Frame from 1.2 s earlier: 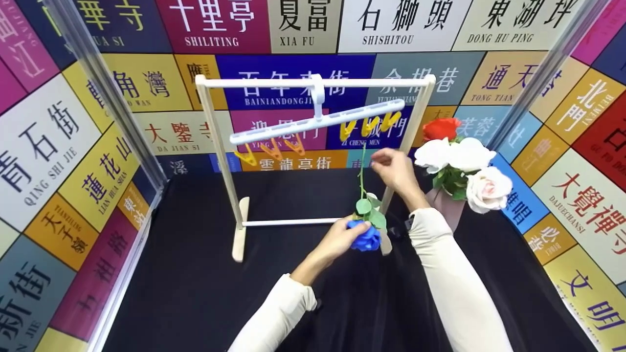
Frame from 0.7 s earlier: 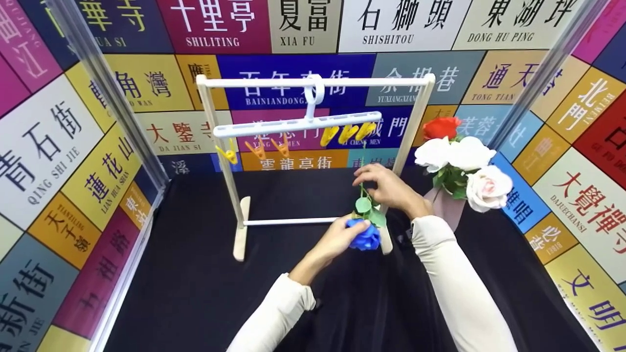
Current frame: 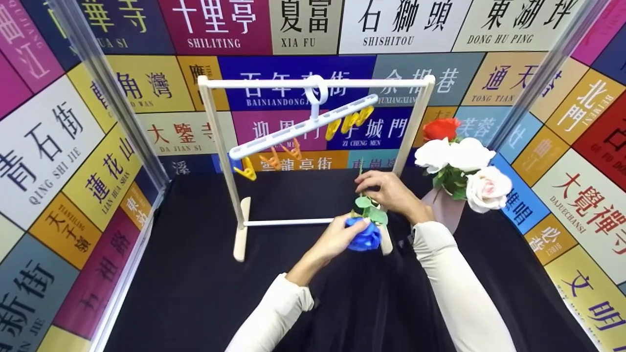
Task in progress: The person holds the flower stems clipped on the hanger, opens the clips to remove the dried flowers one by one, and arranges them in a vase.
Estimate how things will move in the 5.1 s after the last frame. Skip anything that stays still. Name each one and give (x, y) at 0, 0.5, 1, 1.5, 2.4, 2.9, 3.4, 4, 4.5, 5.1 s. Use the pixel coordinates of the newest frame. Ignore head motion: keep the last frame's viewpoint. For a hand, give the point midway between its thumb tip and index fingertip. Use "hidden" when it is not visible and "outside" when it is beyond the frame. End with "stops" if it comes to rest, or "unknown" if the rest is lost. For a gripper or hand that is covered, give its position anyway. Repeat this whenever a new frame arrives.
blue rose with green stem: (365, 232) (368, 230) (377, 225) (406, 199) (447, 146) (503, 119) (545, 112) (549, 116) (546, 116) (538, 120)
left hand: (376, 219) (377, 213) (381, 201) (388, 191) (406, 188) (414, 191) (428, 190) (448, 190) (453, 188) (453, 187)
right hand: (365, 189) (371, 189) (382, 191) (401, 189) (431, 182) (468, 163) (497, 150) (501, 147) (501, 148) (497, 150)

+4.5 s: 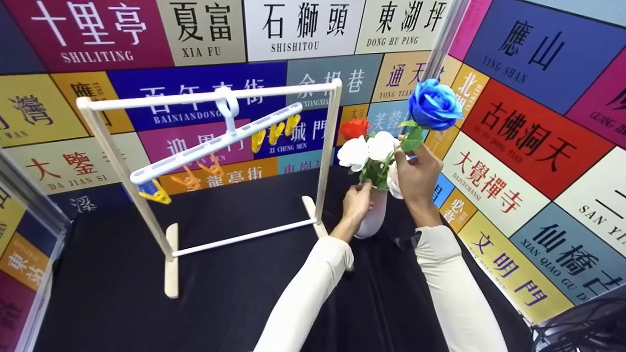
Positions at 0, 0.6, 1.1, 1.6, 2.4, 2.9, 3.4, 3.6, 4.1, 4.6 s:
blue rose with green stem: (433, 108) (429, 111) (428, 114) (421, 119) (411, 135) (400, 143) (400, 149) (400, 151) (408, 156) (398, 156)
right hand: (405, 139) (402, 141) (402, 145) (401, 154) (393, 162) (386, 164) unknown

